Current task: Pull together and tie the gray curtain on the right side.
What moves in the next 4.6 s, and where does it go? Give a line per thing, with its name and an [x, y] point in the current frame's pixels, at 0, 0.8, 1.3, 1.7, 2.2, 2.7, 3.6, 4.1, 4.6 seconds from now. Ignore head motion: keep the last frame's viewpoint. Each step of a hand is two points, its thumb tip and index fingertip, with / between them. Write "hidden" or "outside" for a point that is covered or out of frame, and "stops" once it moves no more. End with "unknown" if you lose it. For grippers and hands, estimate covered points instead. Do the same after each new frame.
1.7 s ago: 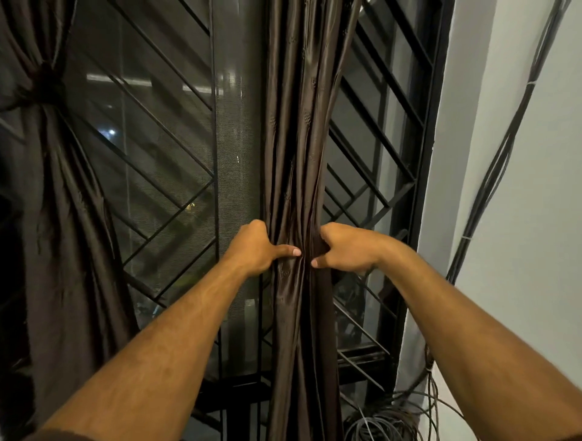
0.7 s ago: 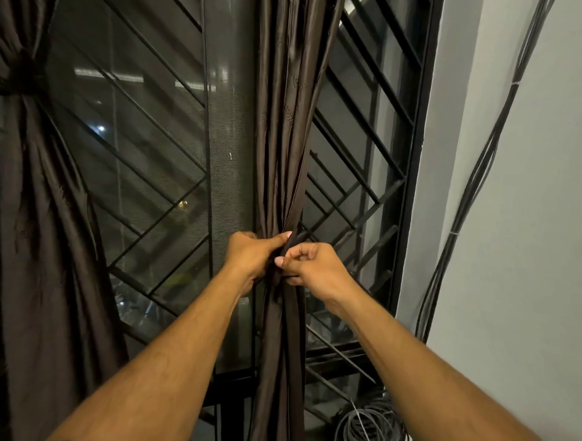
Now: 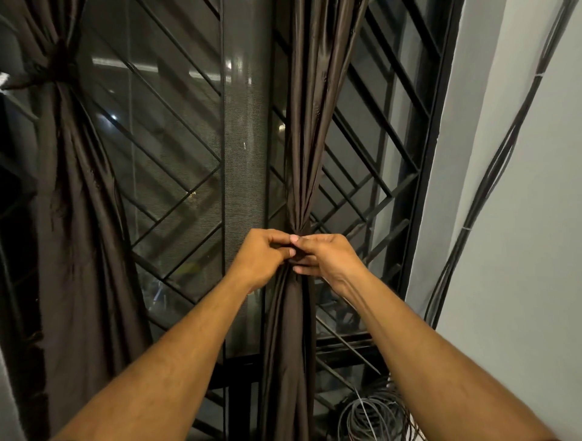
dark gray-brown curtain: [299, 214] [308, 219] [306, 220] [289, 222] [289, 220] [297, 220] [308, 222] [312, 213] outside
dark fabric curtain tie: [297, 252] [306, 248] [328, 249] [311, 250] [310, 259] [291, 267] [292, 259] [310, 249] hidden
left hand: [292, 252]/[301, 241] [298, 240]/[300, 246] [313, 243]/[310, 251] [298, 247]/[295, 248] [294, 250]/[296, 251] [294, 257]/[303, 256] [286, 265]/[290, 263] [297, 262]/[293, 259] [153, 369]/[156, 368]
right hand: [292, 237]/[290, 244] [300, 260]/[299, 260] [315, 256]/[319, 247] [310, 247]/[318, 239] [296, 246]/[303, 237] [301, 250]/[293, 255] [323, 243]/[324, 261] [328, 241]/[325, 258] [145, 359]/[151, 367]

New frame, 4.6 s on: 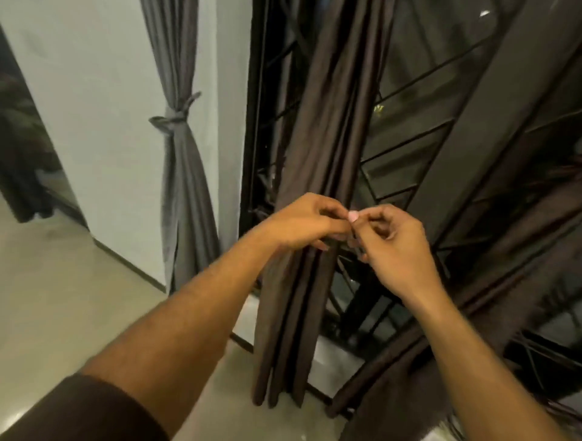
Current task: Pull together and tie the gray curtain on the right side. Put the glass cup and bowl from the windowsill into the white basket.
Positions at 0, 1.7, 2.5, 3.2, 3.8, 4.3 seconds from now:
dark gray-brown curtain: [323, 155] outside hidden hidden [415, 433] [415, 433]
left hand: [353, 226]/[352, 227] outside unknown
right hand: [353, 214]/[355, 223] outside unknown

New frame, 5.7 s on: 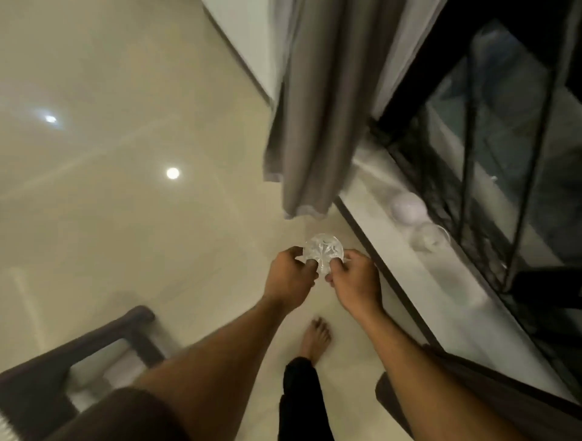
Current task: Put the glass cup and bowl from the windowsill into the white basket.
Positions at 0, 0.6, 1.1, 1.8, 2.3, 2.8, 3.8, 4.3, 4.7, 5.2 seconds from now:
clear glass cup: [324, 252] outside outside outside outside stops
clear glass cup: [430, 238] [430, 238] [430, 238] [430, 238] [430, 238] [426, 242] [418, 251] [206, 285] outside outside
left hand: [310, 261]/[312, 256] outside outside outside [115, 346]/[117, 355] [397, 239]/[394, 245] [402, 273]/[395, 243] [208, 325]/[179, 301] outside outside
right hand: [334, 260]/[330, 263] outside outside outside [150, 290]/[166, 292] [430, 241]/[426, 247] [424, 260]/[414, 259] [236, 280]/[228, 294] outside outside

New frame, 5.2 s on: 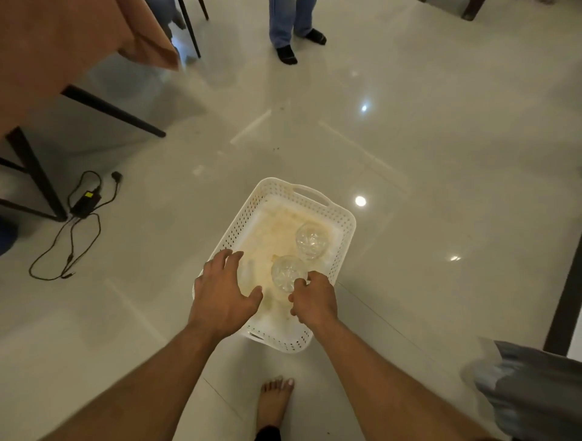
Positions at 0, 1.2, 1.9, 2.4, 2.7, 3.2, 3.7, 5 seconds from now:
white bowl-shaped cup: outside outside outside outside outside [500, 296] [261, 260] [232, 285]
left hand: [259, 285]/[239, 251] outside outside outside outside [489, 362]/[459, 293] [210, 316]/[184, 271] [200, 313]/[182, 273]
right hand: [300, 279]/[297, 284] outside outside outside outside [536, 336]/[531, 318] [279, 276]/[282, 263] [244, 289]/[257, 291]

